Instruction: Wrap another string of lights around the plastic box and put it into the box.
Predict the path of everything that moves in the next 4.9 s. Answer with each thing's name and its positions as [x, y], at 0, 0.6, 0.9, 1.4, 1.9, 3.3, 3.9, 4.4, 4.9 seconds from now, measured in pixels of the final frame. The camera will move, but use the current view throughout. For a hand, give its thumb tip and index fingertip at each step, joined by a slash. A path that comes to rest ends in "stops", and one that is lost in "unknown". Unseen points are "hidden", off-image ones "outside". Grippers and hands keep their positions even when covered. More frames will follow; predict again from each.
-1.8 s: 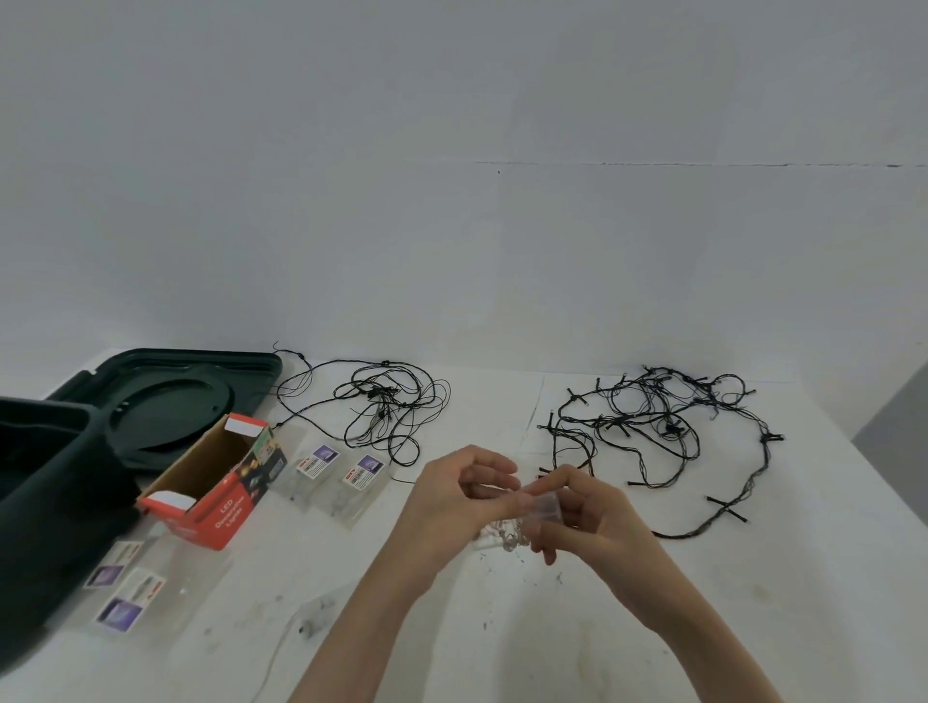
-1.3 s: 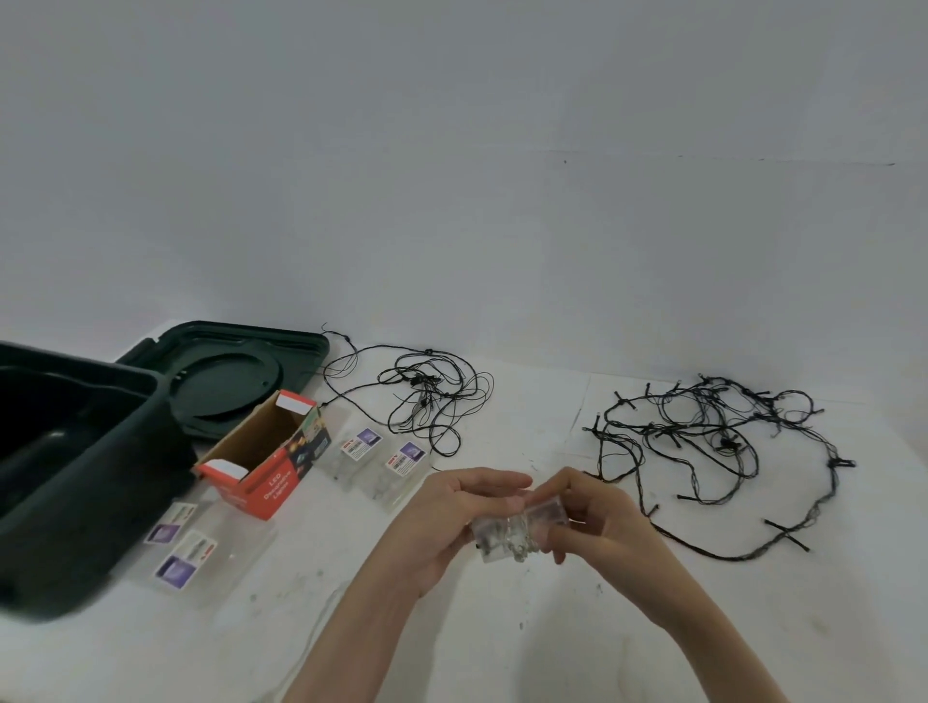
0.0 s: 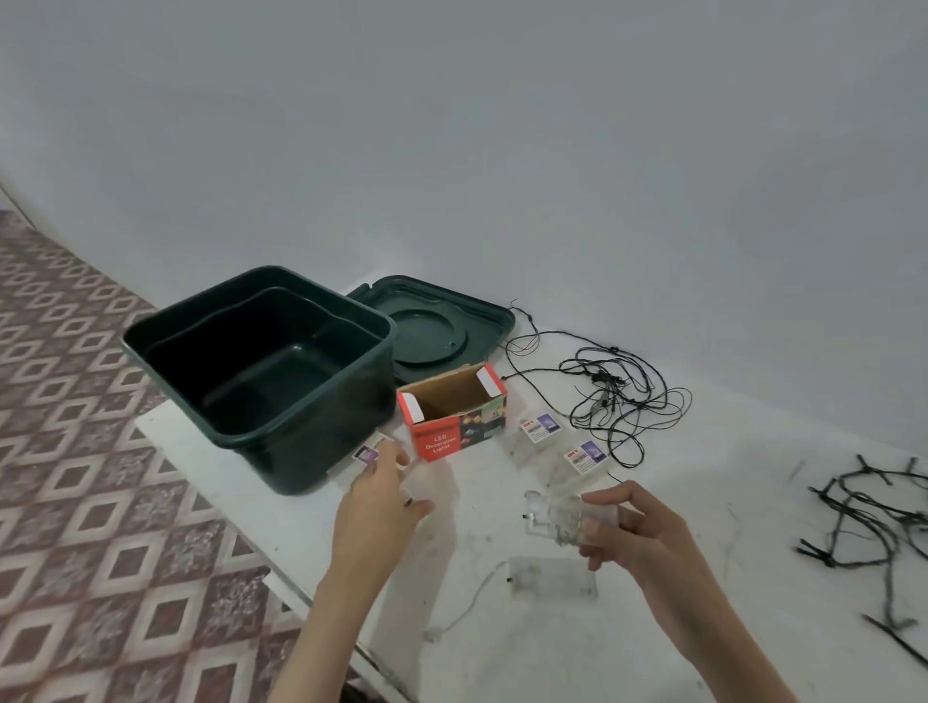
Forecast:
clear battery box with string lights: [570, 519] [687, 469] [745, 480] [797, 497] [815, 495] [869, 530] [895, 559] [856, 571] [826, 574]
clear plastic package with purple label: [394, 475] [619, 491] [730, 521] [779, 529] [817, 532] [901, 559] outside [889, 607] [892, 610]
left hand: [437, 492]/[408, 450] [606, 451]/[575, 420] [688, 474]/[652, 433] [689, 462]/[698, 435] [695, 459]/[701, 419] [842, 585]/[758, 399] [864, 521]/[770, 431] [775, 483]/[785, 496] [773, 493]/[785, 509]
right hand: [585, 537]/[585, 515] [702, 494]/[705, 474] [753, 505]/[779, 501] [821, 531]/[829, 521] [811, 524]/[856, 547] [855, 539]/[906, 537] [897, 579]/[919, 562] [853, 595]/[892, 576] [829, 596]/[873, 592]

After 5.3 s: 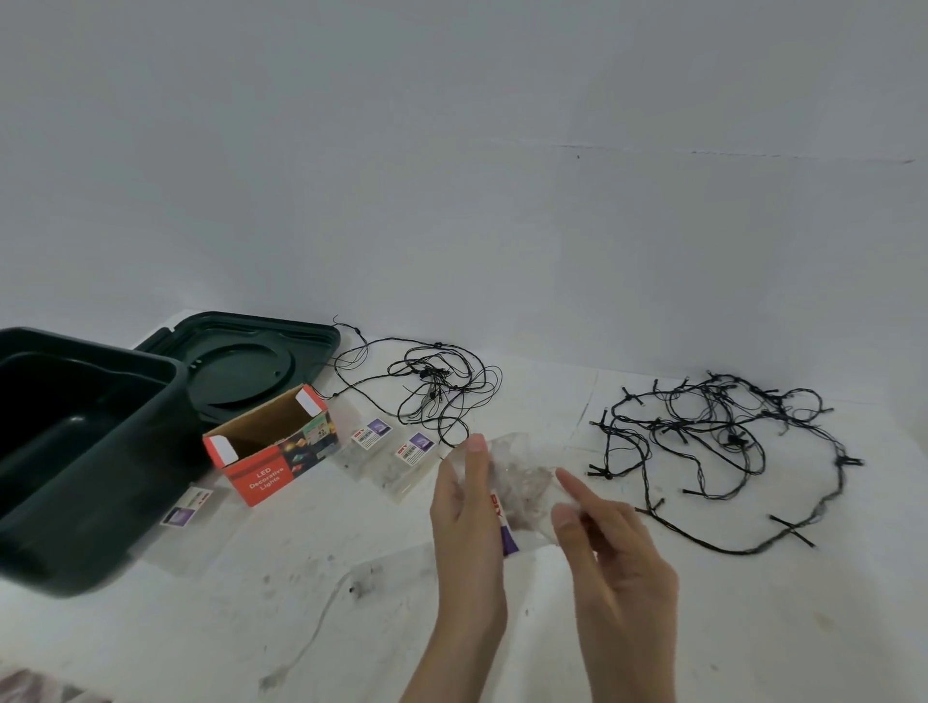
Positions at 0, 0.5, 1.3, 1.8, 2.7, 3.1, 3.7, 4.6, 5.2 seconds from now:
clear battery box with string lights: [528, 491] [513, 501] [517, 502] [512, 498] [514, 486] [512, 482] [520, 491] [492, 496] [454, 525]
clear plastic package with purple label: [515, 496] [507, 501] [512, 502] [511, 496] [512, 483] [509, 479] [532, 491] [504, 496] [464, 524]
left hand: [486, 432]/[510, 437] [494, 438]/[515, 458] [510, 435]/[522, 435] [498, 430]/[510, 442] [498, 417]/[503, 423] [497, 413]/[504, 417] [556, 541]/[537, 415] [513, 536]/[485, 448] [480, 560]/[455, 482]
right hand: [554, 513]/[562, 472] [536, 509]/[540, 507] [537, 542]/[509, 498] [572, 503]/[588, 463] [561, 512]/[543, 479] [545, 518]/[541, 439] [553, 551]/[562, 409] [537, 542]/[560, 403] [502, 561]/[481, 439]

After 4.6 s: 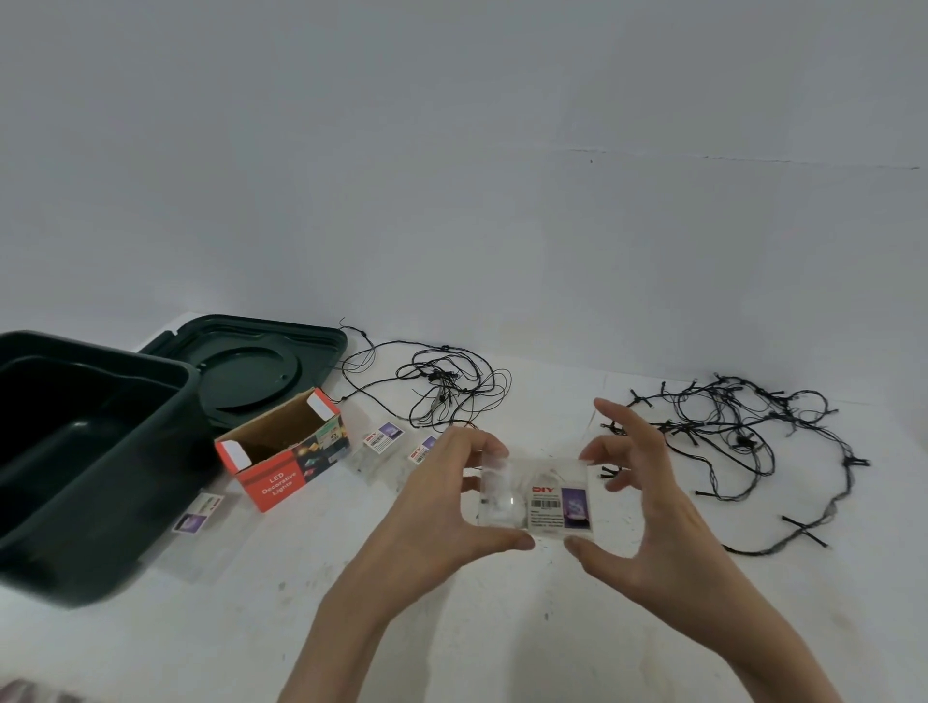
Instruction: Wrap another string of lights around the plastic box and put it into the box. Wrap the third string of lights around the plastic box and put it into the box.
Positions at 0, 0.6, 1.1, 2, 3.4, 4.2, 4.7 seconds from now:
clear battery box with string lights: [525, 500] [484, 529] [413, 531] [325, 512] [329, 520] stops
clear plastic package with purple label: [538, 500] [498, 529] [424, 530] [333, 509] stops
clear battery box with string lights: hidden hidden hidden [410, 577] [536, 479] [591, 553] [602, 491]
left hand: [540, 540]/[510, 451] [506, 565]/[479, 486] [435, 558]/[425, 478] [364, 511]/[313, 459] [456, 455]/[470, 467] [580, 467]/[584, 498] [578, 487]/[612, 495]
right hand: [566, 545]/[591, 406] [528, 565]/[510, 443] [428, 554]/[402, 441] [417, 582]/[403, 542] [609, 513]/[551, 472] [624, 561]/[601, 521] [646, 534]/[592, 445]

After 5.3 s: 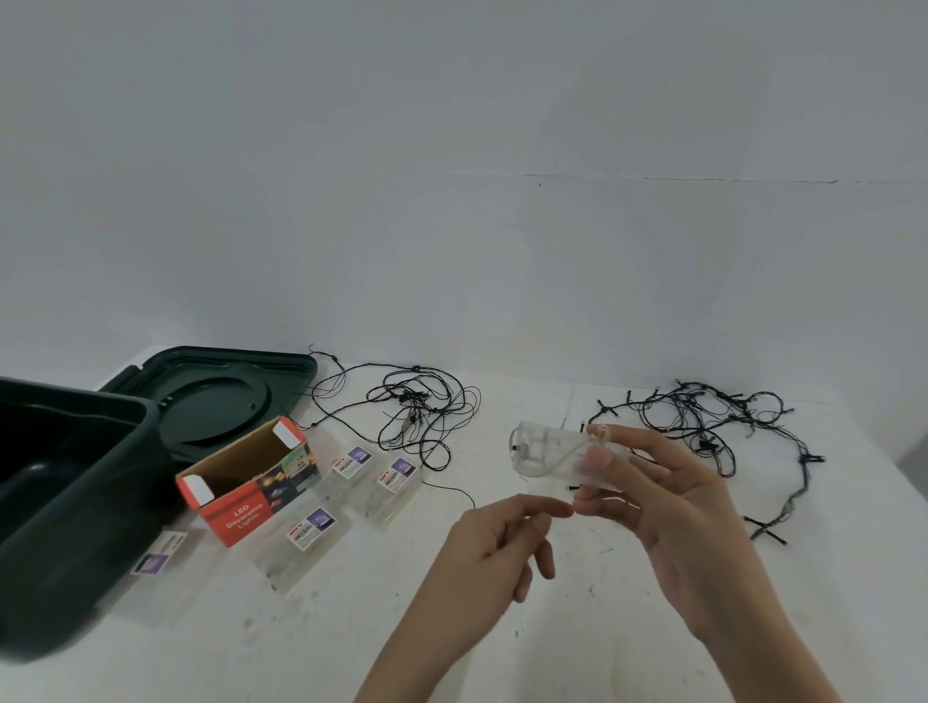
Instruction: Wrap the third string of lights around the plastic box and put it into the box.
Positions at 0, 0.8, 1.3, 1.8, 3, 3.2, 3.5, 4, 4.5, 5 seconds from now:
clear battery box with string lights: [567, 455] [568, 520] [548, 540] [589, 444] [570, 447] [528, 516] [538, 502] [573, 429] [534, 527] [590, 423]
left hand: [543, 512]/[580, 514] [575, 485]/[563, 499] [543, 499]/[557, 506] [557, 541]/[583, 530] [544, 496]/[551, 501] [531, 458]/[530, 457] [503, 480]/[524, 504] [549, 511]/[567, 498] [528, 475]/[540, 480] [542, 519]/[570, 514]
right hand: [604, 470]/[584, 438] [564, 506]/[564, 510] [595, 535]/[573, 523] [609, 449]/[603, 446] [582, 442]/[569, 443] [552, 490]/[541, 497] [589, 509]/[568, 487] [600, 429]/[594, 427] [576, 525]/[561, 503] [629, 425]/[623, 421]

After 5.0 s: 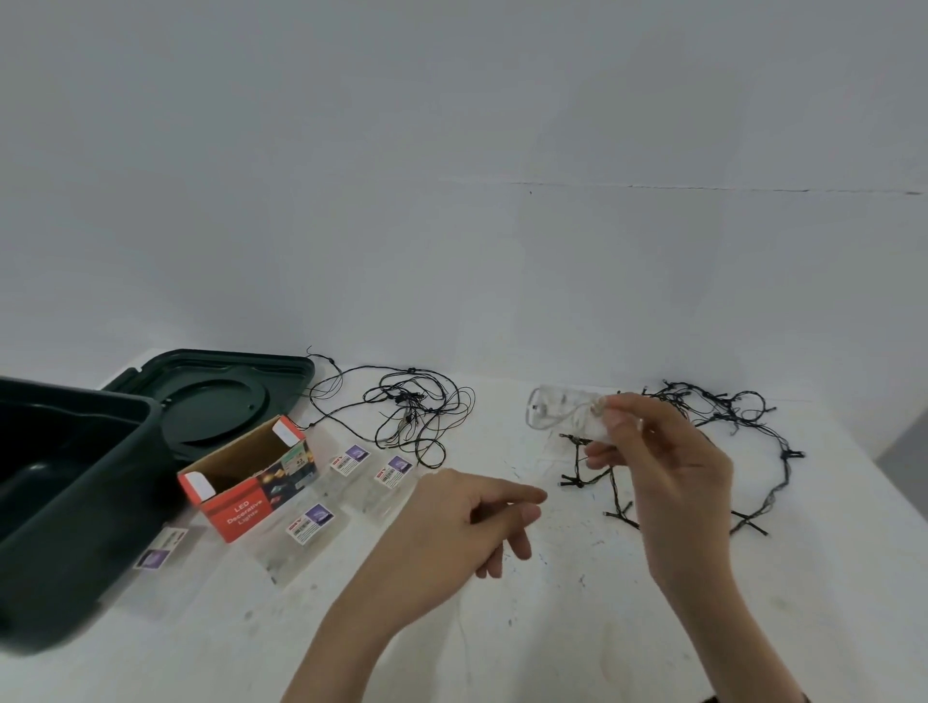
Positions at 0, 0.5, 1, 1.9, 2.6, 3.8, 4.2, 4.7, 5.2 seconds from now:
clear battery box with string lights: [577, 413] [531, 499] [557, 436] [543, 438] [528, 475] [539, 450] [533, 455] [556, 429] [498, 517]
left hand: [532, 503]/[558, 498] [503, 476]/[524, 492] [516, 523]/[540, 501] [515, 476]/[549, 479] [532, 442]/[525, 456] [514, 457]/[520, 471] [502, 465]/[516, 501] [517, 487]/[534, 487] [510, 462]/[516, 473]
right hand: [613, 415]/[607, 410] [554, 501]/[554, 483] [585, 442]/[585, 430] [577, 445]/[575, 437] [549, 463]/[539, 462] [554, 448]/[540, 449] [567, 447]/[557, 442] [589, 432]/[583, 428] [521, 500]/[518, 494]

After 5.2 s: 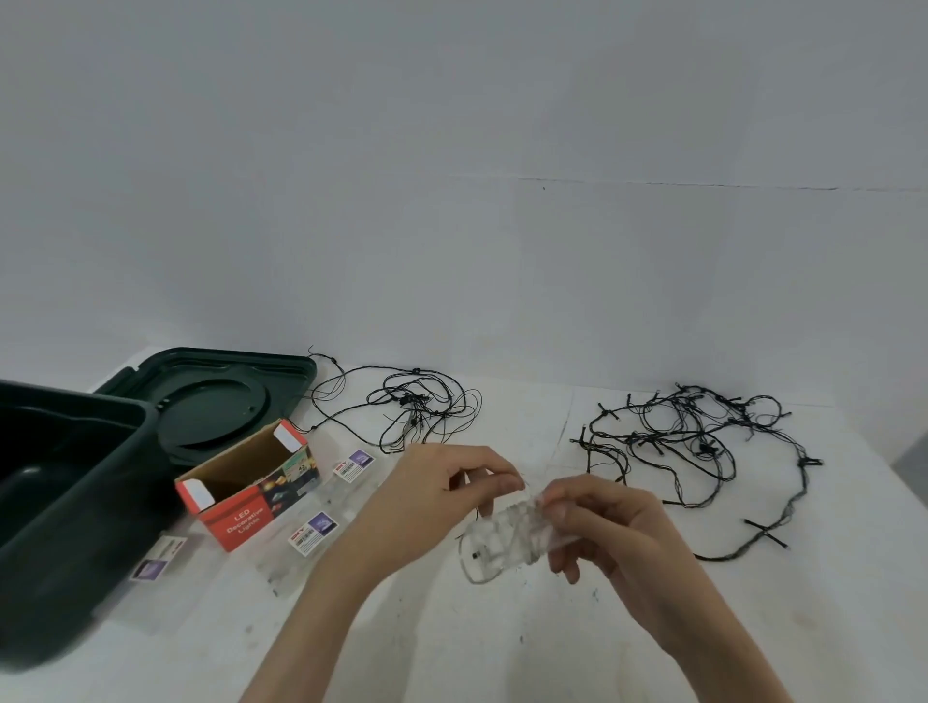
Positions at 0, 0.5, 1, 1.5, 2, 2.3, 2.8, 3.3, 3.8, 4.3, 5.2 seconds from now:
clear battery box with string lights: [515, 538] [555, 447] [561, 469] [516, 543] [522, 479] [506, 489] [404, 561] [367, 583] [364, 579] [388, 459] [445, 478]
clear plastic package with purple label: [161, 578] [161, 578] [161, 578] [161, 578] [161, 578] [161, 578] [161, 578] [157, 561] [155, 588] [321, 489] [411, 456]
left hand: [528, 478]/[534, 490] [531, 494]/[561, 492] [541, 511]/[520, 543] [516, 481]/[522, 500] [529, 506]/[538, 503] [517, 492]/[516, 488] [404, 567]/[399, 570] [192, 570]/[156, 538] [187, 575]/[118, 549] [363, 479]/[322, 431] [398, 429]/[410, 388]
right hand: [541, 521]/[536, 513] [584, 457]/[578, 441] [574, 467]/[560, 461] [536, 525]/[543, 523] [551, 486]/[543, 471] [530, 485]/[526, 446] [408, 567]/[383, 548] [367, 594]/[356, 589] [364, 603]/[365, 569] [393, 470]/[382, 455] [449, 476]/[440, 448]

